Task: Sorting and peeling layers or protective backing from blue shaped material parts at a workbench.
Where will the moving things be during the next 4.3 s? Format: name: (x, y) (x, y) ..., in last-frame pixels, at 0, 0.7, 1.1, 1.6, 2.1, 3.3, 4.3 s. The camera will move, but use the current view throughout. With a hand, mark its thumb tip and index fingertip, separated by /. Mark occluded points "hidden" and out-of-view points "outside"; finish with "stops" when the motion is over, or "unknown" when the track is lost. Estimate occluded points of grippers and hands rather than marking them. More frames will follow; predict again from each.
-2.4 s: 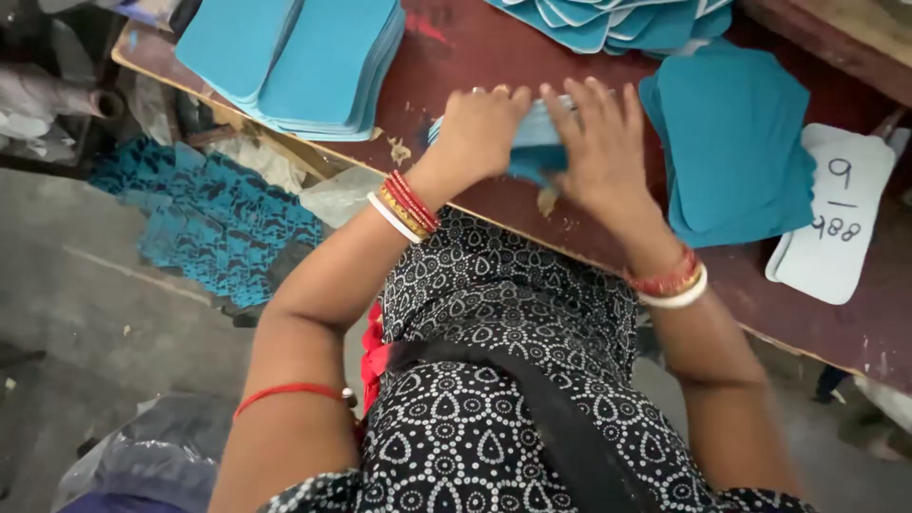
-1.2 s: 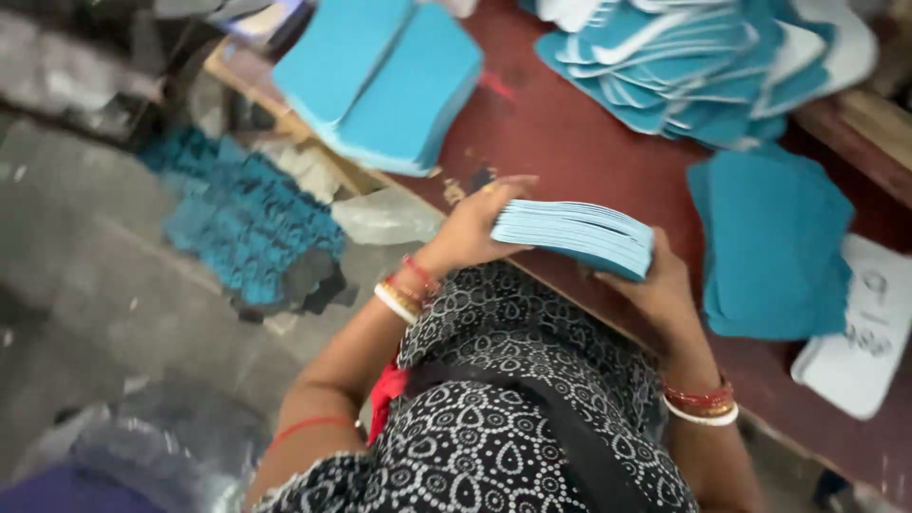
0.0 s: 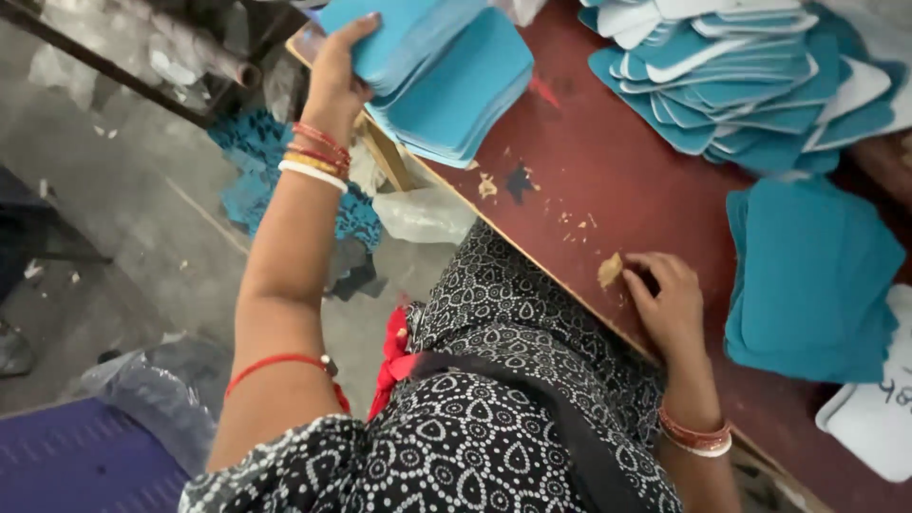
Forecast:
stack of blue cut pieces: (812, 278) (812, 278) (854, 293) (815, 297) (814, 292) (769, 278) (690, 253)
left hand: (376, 29)/(378, 26) (466, 99)/(430, 62) (691, 290)/(690, 263) (694, 294)/(692, 253) (706, 301)/(710, 194) (663, 265)/(738, 220) (629, 245)/(641, 207)
right hand: (628, 272)/(632, 258) (805, 278)/(855, 269) (724, 259)/(818, 242) (711, 306)/(763, 263) (752, 297)/(752, 261) (730, 314)/(804, 259) (725, 317)/(767, 255)

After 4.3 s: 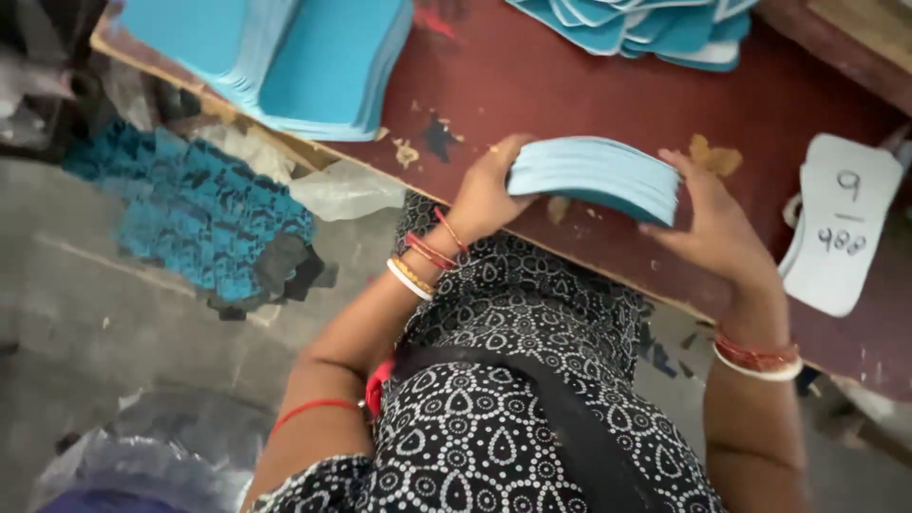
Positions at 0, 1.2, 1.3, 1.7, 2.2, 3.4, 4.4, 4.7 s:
stack of blue cut pieces: (594, 177) (332, 30) (320, 38) stops
bunch of blue and white pieces: hidden hidden hidden outside outside (558, 116) (433, 90) (433, 90)
blue piece with white back: hidden hidden hidden hidden hidden hidden (543, 103) (529, 138)
left hand: (540, 183)/(539, 139) (401, 194)/(391, 171) (426, 159)/(423, 136) (443, 130)/(434, 120) (435, 119)/(430, 112) (436, 143)/(434, 138) (530, 188)/(525, 143) (498, 166)/(516, 153)
right hand: (652, 227)/(675, 151) (352, 4)/(355, 19) (367, 2)/(366, 36) outside outside (514, 179)/(543, 105) (542, 183)/(548, 154) (576, 172)/(580, 153)

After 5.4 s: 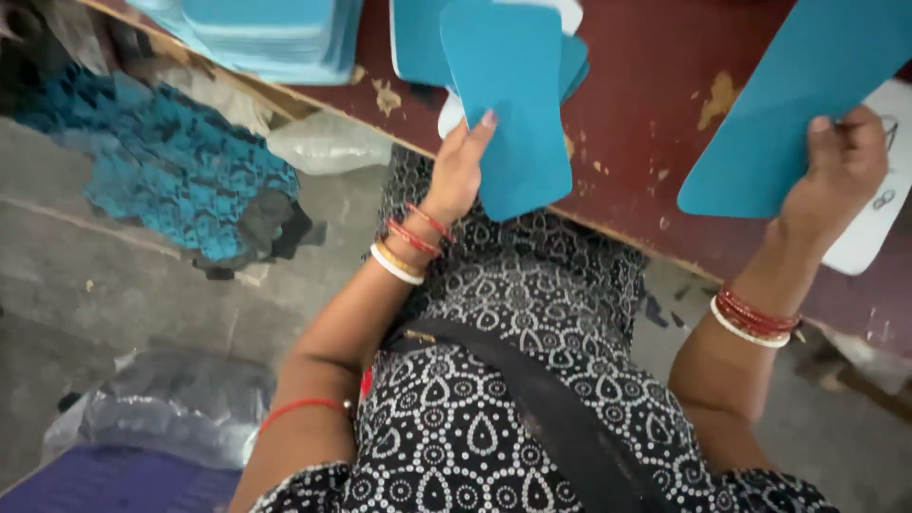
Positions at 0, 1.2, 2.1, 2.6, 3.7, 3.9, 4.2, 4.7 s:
bunch of blue and white pieces: (422, 43) (422, 43) (494, 62) (522, 87) (522, 122) (525, 120) (520, 117) (525, 126)
blue piece with white back: (791, 107) (766, 101) (766, 101) (766, 101) hidden hidden hidden hidden
blue piece with white back: (510, 111) (627, 113) (629, 104) (664, 88) stops
blue piece with white back: hidden hidden hidden hidden (720, 55) (750, 119) stops
blue piece with white back: hidden hidden hidden hidden (530, 109) (534, 106) (538, 97) (552, 80)
left hand: (489, 119)/(510, 105) (446, 82)/(437, 57) (479, 69)/(502, 12) (532, 104)/(515, 61) (528, 116)/(549, 104) (528, 115)/(548, 101) (526, 113)/(543, 98) (522, 125)/(554, 106)
right hand: (812, 119)/(820, 109) (669, 154)/(676, 125) (603, 172)/(615, 131) (586, 146)/(594, 101) (703, 105)/(757, 69) (757, 141)/(822, 102) (578, 156)/(617, 122) (556, 162)/(564, 128)

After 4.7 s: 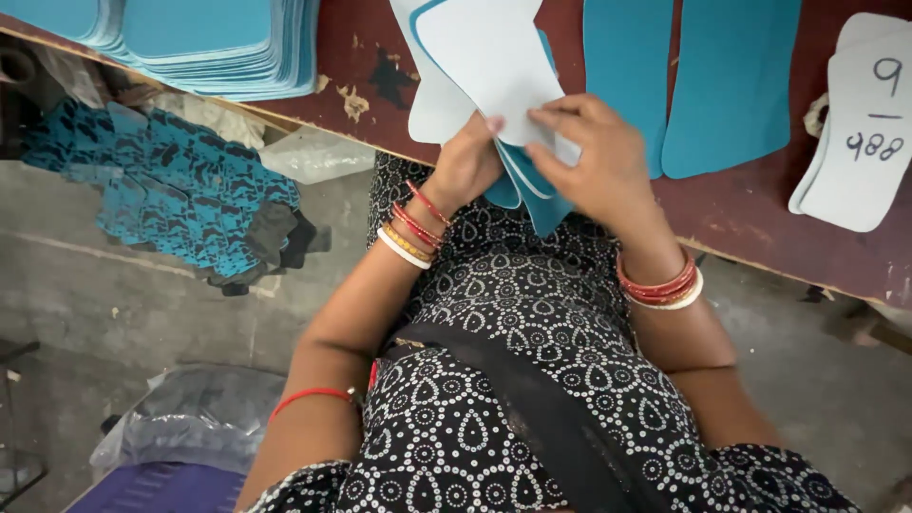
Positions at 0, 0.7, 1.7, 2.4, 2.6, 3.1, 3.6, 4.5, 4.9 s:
bunch of blue and white pieces: (499, 114) (505, 108) (523, 114) (520, 111) (524, 118) (501, 140) (520, 129) (543, 211) hidden
blue piece with white back: (499, 71) (616, 65) (644, 46) (644, 46) (644, 46) (644, 46) hidden hidden hidden
blue piece with white back: hidden (501, 85) (524, 63) (614, 73) (740, 74) (738, 77) (738, 77) (738, 77) hidden
blue piece with white back: hidden hidden hidden (522, 74) (532, 104) (546, 90) (653, 41) stops
blue piece with white back: hidden hidden hidden hidden hidden hidden (520, 118) (553, 145) (753, 57)
blue piece with white back: hidden hidden hidden hidden hidden hidden hidden (552, 241) (570, 62)
left hand: (493, 114)/(526, 90) (498, 116)/(517, 101) (518, 119)/(537, 110) (516, 118)/(529, 95) (517, 124)/(526, 103) (515, 121)/(519, 99) (506, 124)/(520, 108) (543, 158)/(551, 131) (534, 118)/(535, 88)
right hand: (530, 150)/(534, 113) (647, 101)/(647, 71) (543, 132)/(577, 98) (611, 101)/(657, 45) (729, 96)/(787, 45) (573, 130)/(601, 77) (579, 121)/(582, 95) (601, 128)/(608, 113) (721, 93)/(745, 69)

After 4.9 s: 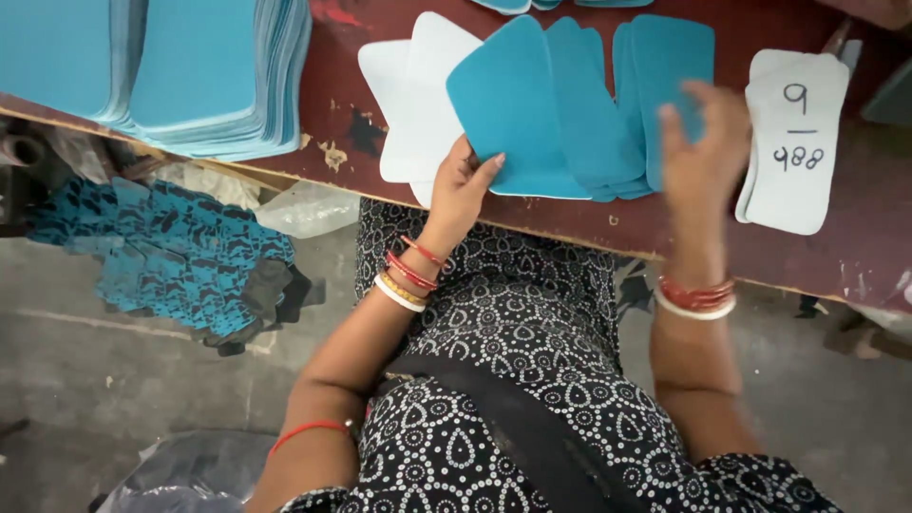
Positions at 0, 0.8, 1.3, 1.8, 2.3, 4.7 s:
blue piece with white back: (513, 111) (561, 101) (556, 95) (556, 95) (556, 95) hidden
blue piece with white back: (428, 93) (428, 93) (428, 106) (423, 116) (454, 144) (567, 119)
blue piece with white back: (386, 78) (386, 78) (386, 78) (386, 78) (386, 78) (901, 145)
left hand: (499, 158)/(496, 132) (454, 130)/(398, 84) (437, 127)/(415, 96) (417, 186)/(418, 146) (432, 155)/(433, 132) (537, 133)/(545, 113)
right hand: (662, 120)/(678, 99) (577, 155)/(586, 110) (581, 151)/(569, 137) (592, 153)/(592, 144) (554, 164)/(576, 105) outside

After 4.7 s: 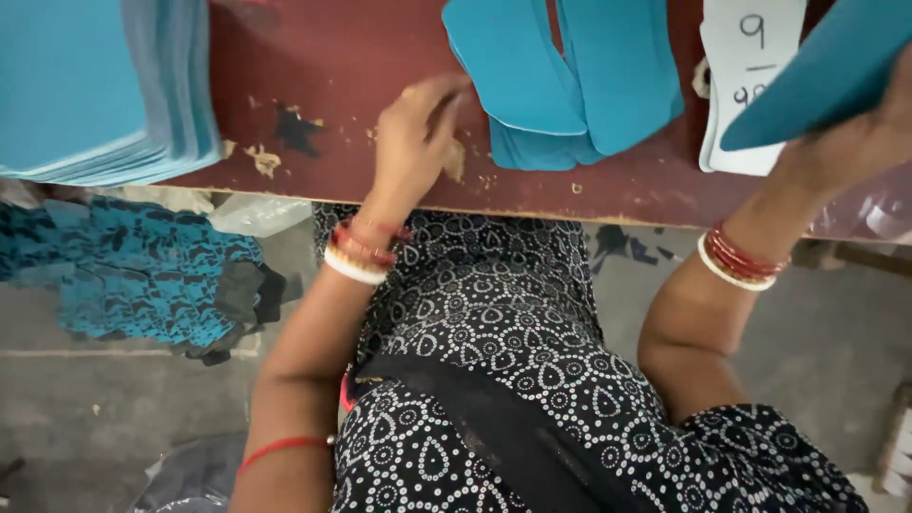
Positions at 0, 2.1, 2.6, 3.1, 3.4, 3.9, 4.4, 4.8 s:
blue piece with white back: (824, 74) (629, 4) (629, 4) (629, 4) (629, 4) (629, 4) hidden hidden
bunch of blue and white pieces: hidden hidden hidden outside (305, 55) (343, 85) (370, 80) (389, 89)
blue piece with white back: hidden hidden hidden hidden (397, 83) (500, 69) (666, 34) (659, 33)
left hand: (458, 104)/(463, 81) (477, 73)/(463, 27) (425, 49)/(418, 21) (348, 30)/(361, 0) (327, 83)/(365, 51) (352, 104)/(375, 83) (352, 111)/(368, 88) (378, 119)/(391, 93)

